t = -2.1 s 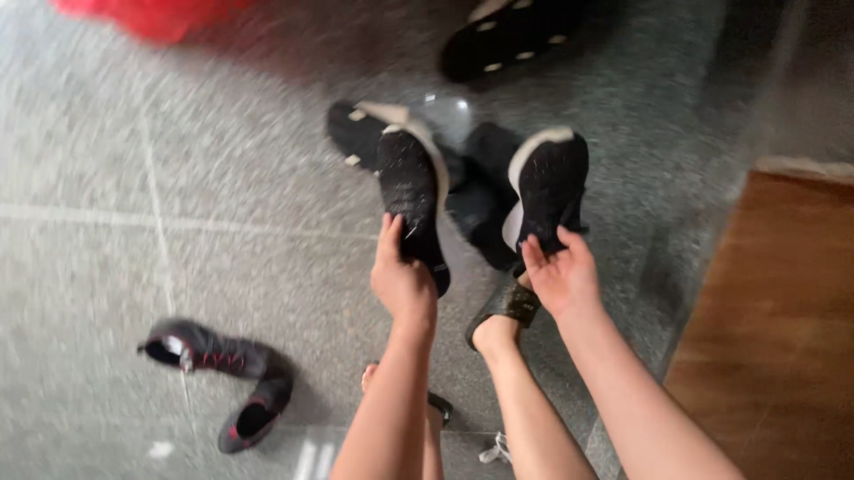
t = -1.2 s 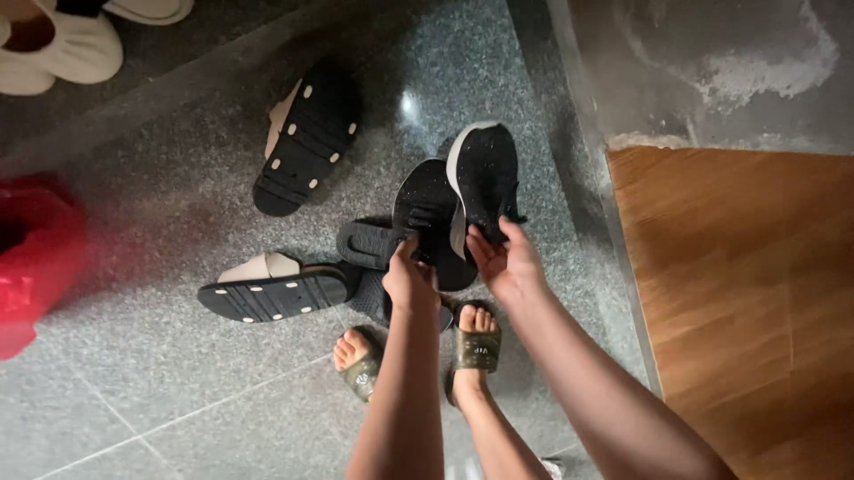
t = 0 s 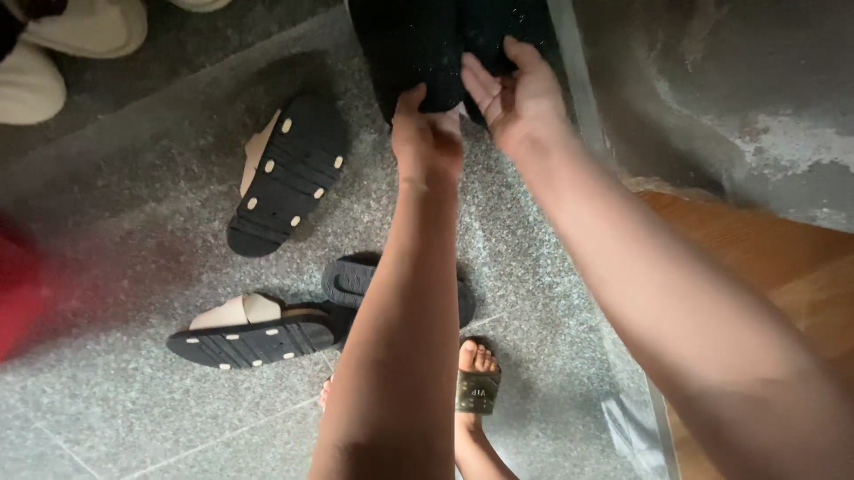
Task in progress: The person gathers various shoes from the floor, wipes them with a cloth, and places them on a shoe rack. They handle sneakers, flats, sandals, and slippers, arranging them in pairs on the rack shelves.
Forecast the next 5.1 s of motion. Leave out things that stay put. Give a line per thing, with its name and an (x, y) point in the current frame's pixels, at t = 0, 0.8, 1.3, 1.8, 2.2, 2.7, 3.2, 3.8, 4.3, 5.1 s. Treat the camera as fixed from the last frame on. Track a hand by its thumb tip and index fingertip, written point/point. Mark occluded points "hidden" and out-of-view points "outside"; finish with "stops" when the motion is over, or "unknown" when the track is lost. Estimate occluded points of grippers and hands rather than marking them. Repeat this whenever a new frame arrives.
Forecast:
black sneaker with white sole: (407, 47) (447, 98) stops
black sneaker with white sole: (507, 40) (511, 73) stops
beige buckle sandal: (251, 335) (251, 335) (252, 298) (294, 282) (285, 282) (278, 290) (254, 263) (247, 219) (277, 87) (275, 75)
beige buckle sandal: (287, 173) (287, 173) (298, 170) (369, 174) (372, 174) (241, 258) (298, 227) (311, 206) (354, 64) (362, 58)
left hand: (422, 85)/(419, 61) (359, 296)/(335, 311) (297, 280)/(256, 322) (309, 319)/(295, 306) (275, 306)/(238, 298) (211, 304)/(211, 292) (229, 293)/(218, 284) (229, 281)/(212, 263) (269, 146)/(247, 131) (270, 92)/(252, 46)
right hand: (507, 41)/(502, 43) (407, 248)/(408, 227) (281, 216)/(238, 178) (346, 233)/(355, 225) (371, 157)/(372, 171) (256, 296)/(260, 308) (267, 284)/(282, 272) (281, 236)/(281, 234) (320, 103)/(314, 99) (344, 83)/(343, 82)

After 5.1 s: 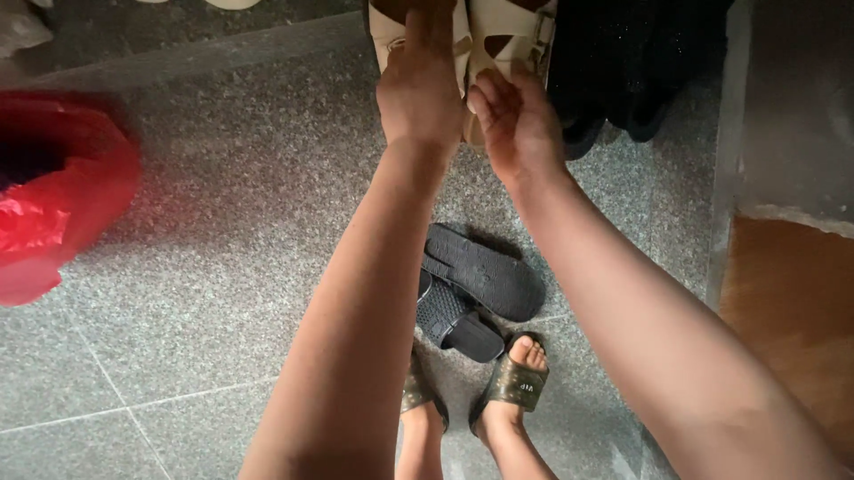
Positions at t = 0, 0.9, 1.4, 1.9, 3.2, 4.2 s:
beige buckle sandal: (416, 40) (436, 52) stops
dark red-laced sneaker with sock inside: outside outside outside outside outside (297, 430)
dark red-laced sneaker: outside outside outside outside (254, 466) (345, 457)
left hand: (446, 55)/outside (388, 279)/(342, 240) outside outside outside outside
right hand: (513, 66)/(507, 65) (437, 238)/(429, 219) outside outside outside outside

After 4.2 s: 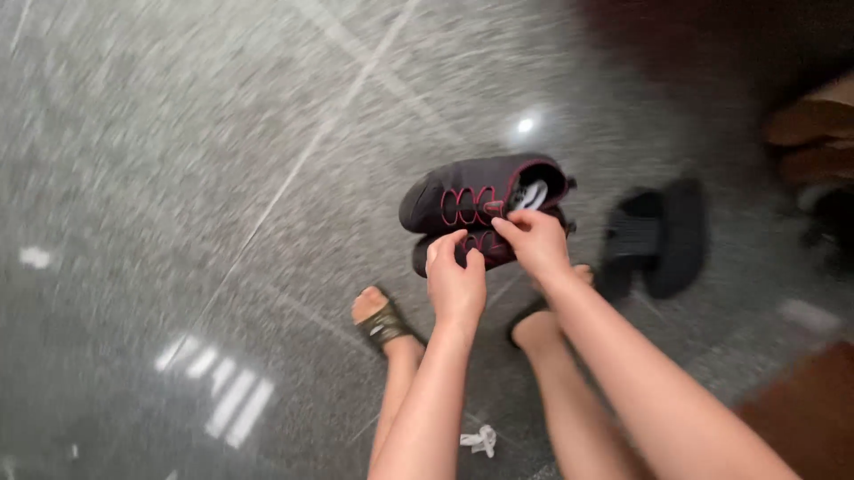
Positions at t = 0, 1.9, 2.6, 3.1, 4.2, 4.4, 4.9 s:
dark red-laced sneaker with sock inside: (483, 191) outside stops
dark red-laced sneaker: (480, 248) (811, 113) stops
black slide slipper: (678, 237) (678, 237) (706, 265) (723, 292) (684, 192) (760, 133) (837, 32)
black slide slipper: (630, 240) (630, 240) (664, 252) (681, 232) (635, 154) (721, 82) outside
left hand: (471, 252)/(465, 233) (753, 231)/(763, 205) (690, 264)/(725, 230) (697, 249)/(732, 226) (642, 170)/(636, 179) (727, 94)/(712, 105) outside
right hand: (494, 224)/(505, 221) (700, 279)/(700, 269) (733, 289)/(748, 280) (741, 329)/(751, 319) (675, 199)/(665, 209) (744, 139)/(728, 151) (818, 31)/(783, 39)

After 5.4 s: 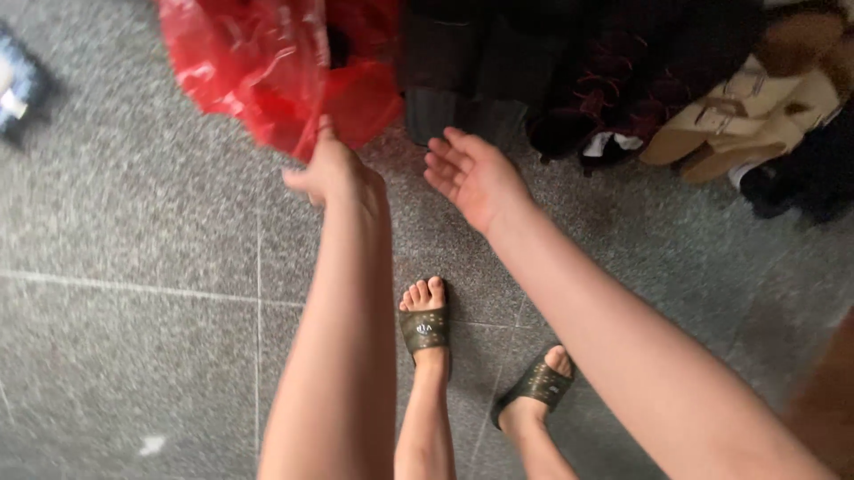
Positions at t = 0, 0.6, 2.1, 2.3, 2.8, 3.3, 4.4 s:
red plastic bag: (283, 67) (350, 200) (49, 110) stops
left hand: (334, 113)/(300, 166) (181, 321)/(162, 295) unknown
right hand: (452, 131)/(448, 131) (251, 330)/(253, 301) unknown

